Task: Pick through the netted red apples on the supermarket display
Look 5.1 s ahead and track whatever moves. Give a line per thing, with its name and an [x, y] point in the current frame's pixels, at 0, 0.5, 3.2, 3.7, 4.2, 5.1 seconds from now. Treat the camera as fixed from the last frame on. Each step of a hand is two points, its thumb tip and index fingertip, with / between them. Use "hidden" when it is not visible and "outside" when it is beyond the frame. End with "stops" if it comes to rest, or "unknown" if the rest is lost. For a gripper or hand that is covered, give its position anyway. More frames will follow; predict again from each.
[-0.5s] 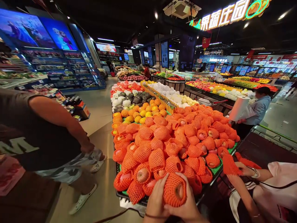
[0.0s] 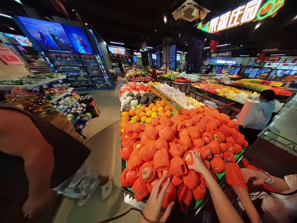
left hand: [167, 199]/[169, 180] [160, 199]/[162, 186] unknown
right hand: [188, 165]/[189, 151] [177, 174]/[179, 157] unknown

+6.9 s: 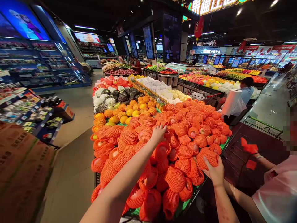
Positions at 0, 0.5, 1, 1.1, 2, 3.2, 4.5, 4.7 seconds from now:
red apple in orange foam net: hidden [204, 164] [204, 163] [194, 164] hidden hidden hidden hidden
red apple in orange foam net: [175, 179] [178, 179] [154, 151] [143, 151] hidden hidden hidden hidden
red apple in orange foam net: hidden hidden hidden hidden hidden [93, 169] [75, 152] [93, 142]
left hand: [164, 140]/[167, 126] [183, 186]/[180, 166] [160, 154]/[154, 145] [147, 147]/[143, 143] [179, 195]/[176, 171] outside/[110, 213] [91, 151]/[82, 147] [109, 145]/[99, 137]

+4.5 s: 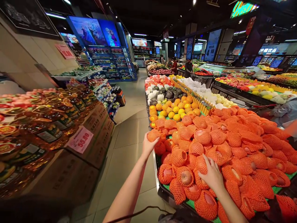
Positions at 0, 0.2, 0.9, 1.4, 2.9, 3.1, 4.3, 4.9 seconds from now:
red apple in orange foam net: [154, 136] [161, 131] hidden hidden hidden hidden hidden hidden
red apple in orange foam net: [179, 157] [179, 157] [174, 162] [170, 153] hidden hidden hidden hidden
red apple in orange foam net: [202, 165] [202, 165] [202, 165] [180, 159] [206, 173] stops
left hand: [159, 138]/[152, 133] [167, 136]/[161, 127] [172, 160]/[173, 148] [169, 157]/[170, 143] [197, 158]/[205, 141] [198, 154]/[205, 139] unknown
right hand: [200, 171]/[202, 155] [199, 171]/[201, 155] [199, 170]/[202, 155] [177, 171]/[178, 152] [205, 178]/[215, 167] [205, 180]/[214, 168] stops

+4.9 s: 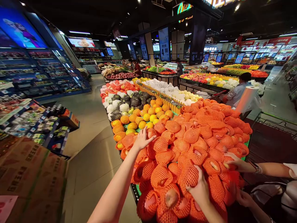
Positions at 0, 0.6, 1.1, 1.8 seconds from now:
red apple in orange foam net: [189, 177] [191, 188] [200, 186] [204, 183]
red apple in orange foam net: hidden [184, 141] [177, 146] [181, 147]
left hand: [156, 136]/[148, 127] [196, 140]/[189, 130] [182, 153]/[175, 137] [185, 154]/[182, 153]
right hand: [190, 185]/[195, 166] [191, 197]/[197, 181] [199, 193]/[205, 174] [200, 188]/[212, 172]

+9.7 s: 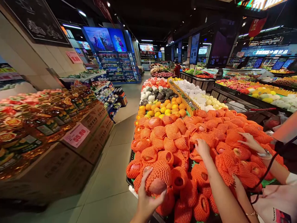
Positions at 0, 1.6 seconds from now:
red apple in orange foam net: [158, 178] [179, 178]
left hand: [161, 185]/[151, 170] [189, 173]/[187, 155]
right hand: [195, 145]/[195, 142] [197, 161]/[199, 145]

